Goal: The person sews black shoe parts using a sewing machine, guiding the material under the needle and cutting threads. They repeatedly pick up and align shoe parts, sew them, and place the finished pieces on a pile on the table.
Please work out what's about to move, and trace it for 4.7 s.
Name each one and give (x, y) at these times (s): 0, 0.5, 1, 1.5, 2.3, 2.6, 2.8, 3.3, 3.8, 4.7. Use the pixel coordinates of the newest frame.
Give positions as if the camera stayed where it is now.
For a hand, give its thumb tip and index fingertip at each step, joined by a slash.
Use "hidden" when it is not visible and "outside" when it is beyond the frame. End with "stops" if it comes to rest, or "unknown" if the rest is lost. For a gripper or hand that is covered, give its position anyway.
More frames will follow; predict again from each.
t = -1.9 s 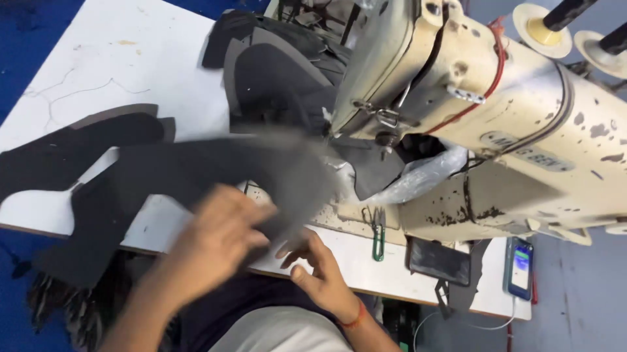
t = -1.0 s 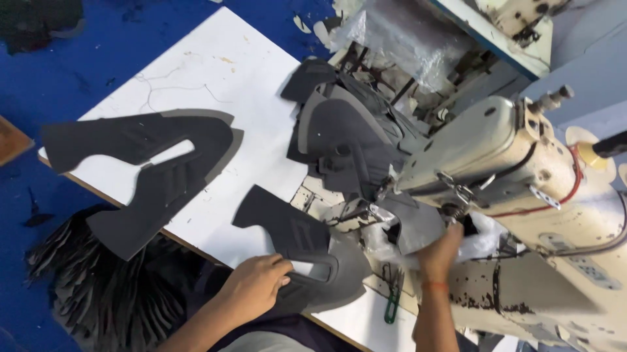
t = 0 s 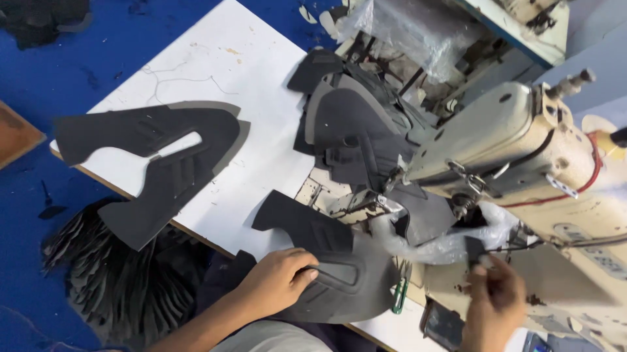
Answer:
black shoe upper: (328, 256) (335, 244) (339, 238) (337, 280) (366, 267) (361, 267) (361, 265) (355, 254) (342, 264) (372, 231)
small dark fabric strip: (476, 252) (368, 264) (335, 263) (342, 265) (356, 270) (353, 269) (349, 267) (352, 261) (345, 261) (364, 231)
left hand: (315, 274)/(314, 267) (337, 257)/(338, 244) (329, 256)/(329, 250) (334, 280)/(344, 266) (339, 286)/(342, 277) (340, 278)/(339, 274) (337, 274)/(334, 273) (344, 265)/(341, 263) (340, 268)/(336, 261) (375, 207)/(368, 208)
right hand: (478, 269)/(490, 259) (358, 275)/(373, 270) (319, 289)/(344, 250) (350, 289)/(358, 269) (362, 286)/(369, 276) (376, 285)/(374, 269) (377, 282)/(373, 262) (355, 280)/(360, 269) (354, 273)/(358, 268) (394, 221)/(400, 203)

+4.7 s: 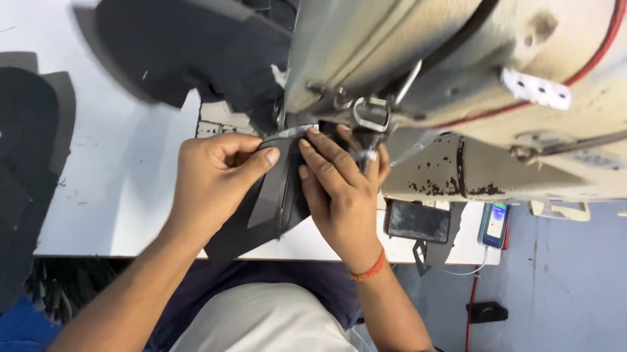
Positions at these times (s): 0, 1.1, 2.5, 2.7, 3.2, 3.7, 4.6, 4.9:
black shoe upper: (279, 191) (280, 196) (293, 172) (285, 173) (301, 167) (301, 155) (279, 161) (272, 149)
small dark fabric strip: (268, 196) (260, 196) (270, 179) (268, 171) (282, 169) (284, 158) hidden hidden
left hand: (274, 155)/(269, 157) (270, 159)/(272, 150) (275, 143)/(272, 140) (271, 138)/(268, 136) (292, 136)/(289, 130) (294, 133)/(294, 124) (288, 138)/(291, 120) (290, 132)/(291, 114)
right hand: (303, 167)/(302, 143) (310, 174)/(315, 158) (377, 48)/(378, 28) (400, 103)/(409, 97) (290, 182)/(309, 158) (295, 173)/(318, 144) (307, 158)/(316, 138) (308, 151)/(313, 136)

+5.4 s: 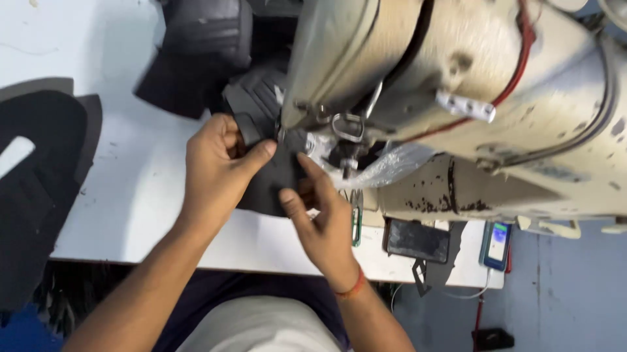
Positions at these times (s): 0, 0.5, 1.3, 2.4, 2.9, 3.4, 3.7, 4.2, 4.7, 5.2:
black shoe upper: (269, 142) (255, 136) (148, 132) (201, 199) (208, 199) (203, 195) (197, 193) (161, 176) (136, 129) (161, 104)
left hand: (276, 146)/(264, 132) (265, 130)/(252, 121) (179, 120)/(171, 140) (220, 158)/(208, 153) (224, 148)/(217, 134) (225, 142)/(216, 122) (227, 129)/(219, 108) (255, 209)/(248, 203) (223, 139)/(230, 139) (233, 133)/(240, 133)
right hand: (288, 188)/(305, 157) (278, 188)/(290, 154) (286, 192)/(291, 165) (260, 177)/(259, 150) (263, 175)/(261, 149) (257, 195)/(262, 150) (256, 187)/(284, 187) (243, 185)/(263, 146) (284, 173)/(249, 154) (326, 209)/(322, 199)

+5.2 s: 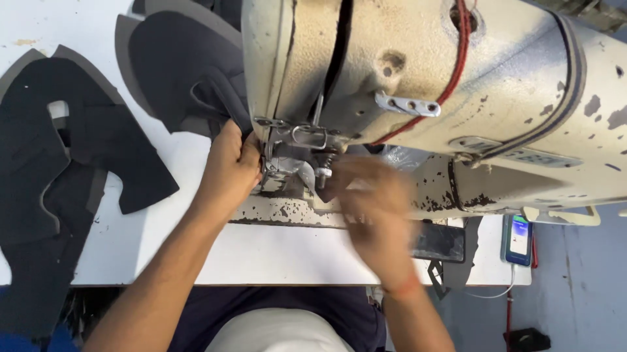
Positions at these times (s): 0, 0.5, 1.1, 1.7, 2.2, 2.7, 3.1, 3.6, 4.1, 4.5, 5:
black shoe upper: (201, 73) (211, 90) (240, 91) (188, 176) stops
black shoe upper: (44, 254) (44, 254) (44, 254) (44, 254) (44, 254) (44, 254) (27, 257) (252, 271) (279, 268) (276, 244) (342, 222)
black shoe upper: (69, 137) (69, 137) (69, 137) (63, 159) (23, 189) (164, 109) stops
small dark fabric strip: hidden hidden hidden hidden hidden hidden hidden hidden hidden (382, 184) (361, 218)
left hand: (261, 133)/(267, 133) (266, 134)/(270, 134) (221, 73)/(216, 43) (125, 132)/(74, 113) (25, 132)/(20, 110) (132, 160)/(114, 135) (134, 238)/(96, 221) (207, 303)/(205, 287) (249, 304)/(244, 291) (256, 270)/(251, 260) (318, 252)/(319, 235)
right hand: (348, 196)/(342, 181) (472, 202)/(509, 209) unknown

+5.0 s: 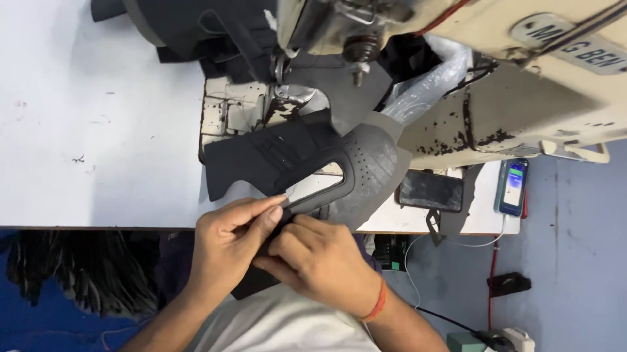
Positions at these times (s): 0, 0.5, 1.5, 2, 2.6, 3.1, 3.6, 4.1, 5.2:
black shoe upper: (304, 181) (307, 201) (315, 205) (313, 203) (254, 173) (247, 181) (235, 189) (254, 189) (263, 164)
small dark fabric strip: (324, 175) (302, 213) (310, 218) (308, 213) (250, 186) (250, 190) (249, 189) (254, 195) (258, 165)
left hand: (279, 215)/(281, 196) (293, 217)/(288, 209) (292, 238)/(299, 221) (296, 224)/(298, 218) (257, 143)/(254, 141) (251, 146)/(252, 141) (254, 150)/(254, 142) (262, 164)/(262, 157) (259, 136)/(258, 132)
right hand: (267, 261)/(282, 248) (307, 236)/(312, 213) (315, 236)/(325, 222) (316, 227)/(323, 219) (280, 177)/(280, 148) (277, 170)/(270, 144) (275, 174)/(268, 149) (401, 202)/(416, 197) (379, 59)/(384, 56)

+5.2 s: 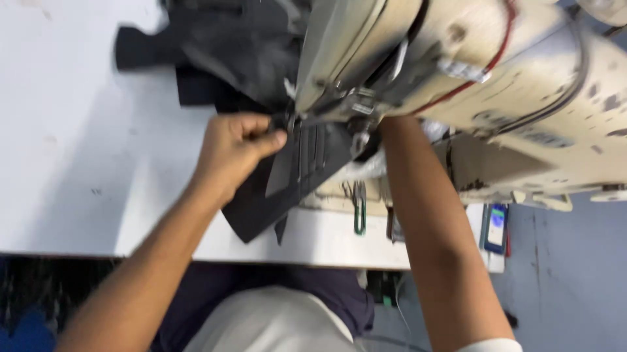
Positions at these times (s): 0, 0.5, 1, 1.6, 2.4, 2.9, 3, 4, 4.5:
black shoe upper: (294, 166) (295, 164) (286, 168) (280, 160) (264, 168) (257, 154) (270, 137) (260, 130) (209, 228)
small dark fabric strip: (281, 166) (293, 151) (275, 164) (274, 136) (269, 118) (263, 92) (241, 108) hidden hidden
left hand: (285, 138)/(283, 135) (284, 125)/(286, 122) (279, 132)/(273, 127) (278, 139)/(271, 136) (276, 144)/(279, 114) (272, 142)/(279, 121) (279, 153)/(275, 131) (243, 119)/(245, 125) (260, 267)/(262, 255)
right hand: (382, 71)/(386, 69) (301, 172)/(317, 148) (284, 188)/(301, 163) (294, 177)/(299, 146) (297, 157)/(304, 136) (301, 151)/(302, 140) (301, 180)/(312, 151) (311, 203)/(322, 171) (323, 209)/(331, 189)

